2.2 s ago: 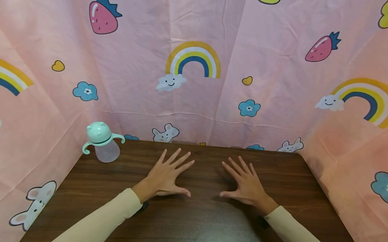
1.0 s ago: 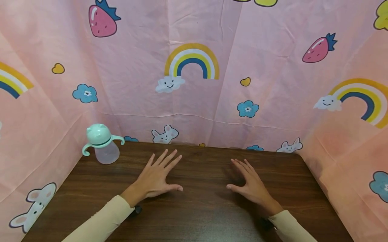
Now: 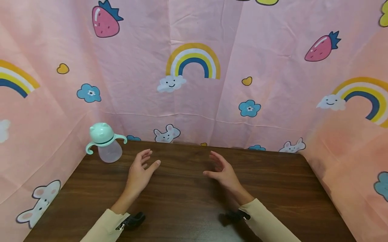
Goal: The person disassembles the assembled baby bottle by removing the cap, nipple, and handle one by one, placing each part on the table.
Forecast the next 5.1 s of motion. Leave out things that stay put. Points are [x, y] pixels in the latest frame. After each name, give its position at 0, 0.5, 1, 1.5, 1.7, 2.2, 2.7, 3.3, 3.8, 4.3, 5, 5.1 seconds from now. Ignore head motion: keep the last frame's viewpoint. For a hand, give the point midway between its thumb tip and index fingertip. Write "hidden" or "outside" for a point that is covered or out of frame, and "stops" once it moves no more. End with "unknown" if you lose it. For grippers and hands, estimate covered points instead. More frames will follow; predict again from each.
clear baby bottle with mint handles and teal nipple ring: [108, 148] [108, 148] [108, 148] [108, 148] [111, 148] [124, 150] [141, 156] [158, 159] [173, 159] [190, 158] [204, 160] [205, 160]
mint dome bottle cap with ears: [101, 132] [101, 132] [101, 132] [101, 133] [105, 132] [120, 134] [138, 140] [157, 144] [174, 143] [192, 142] [206, 144] [207, 144]
left hand: [148, 155] [111, 159] [91, 155] [94, 147] [98, 146] [116, 148] [131, 154] [148, 158] [164, 157] [181, 155] [195, 158] [195, 157]
right hand: [202, 161] [186, 157] [176, 154] [166, 155] [164, 155] [160, 153] [159, 152] [167, 155] [183, 154] [199, 154] [213, 156] [213, 156]

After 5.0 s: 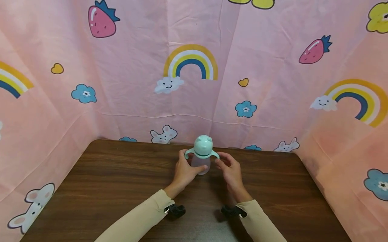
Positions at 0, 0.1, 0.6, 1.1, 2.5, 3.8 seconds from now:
left hand: [192, 158] [193, 158] [193, 158] [192, 156] [200, 151] [199, 152]
right hand: [210, 156] [210, 157] [212, 157] [214, 155] [198, 143] [196, 146]

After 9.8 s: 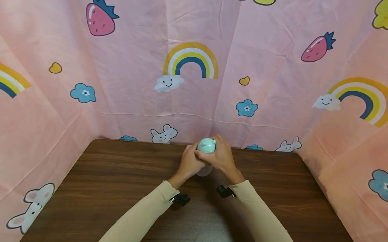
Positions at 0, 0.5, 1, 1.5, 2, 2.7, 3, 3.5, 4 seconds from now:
right hand: [195, 148] [195, 147] [195, 148] [197, 147] [194, 148] [201, 150] stops

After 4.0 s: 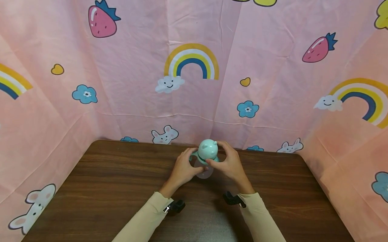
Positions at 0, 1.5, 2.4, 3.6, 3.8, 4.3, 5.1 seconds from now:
mint dome bottle cap with ears: [208, 149] [218, 140] [232, 144] [239, 154] [242, 155] [250, 157] [252, 161]
right hand: [203, 151] [213, 142] [227, 146] [235, 157] [238, 157] [246, 159] [248, 164]

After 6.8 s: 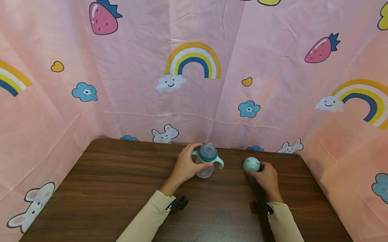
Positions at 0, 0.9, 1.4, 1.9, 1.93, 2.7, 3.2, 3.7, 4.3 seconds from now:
right hand: [247, 167] [248, 165] [237, 153] [213, 152] [212, 152] [201, 152] stops

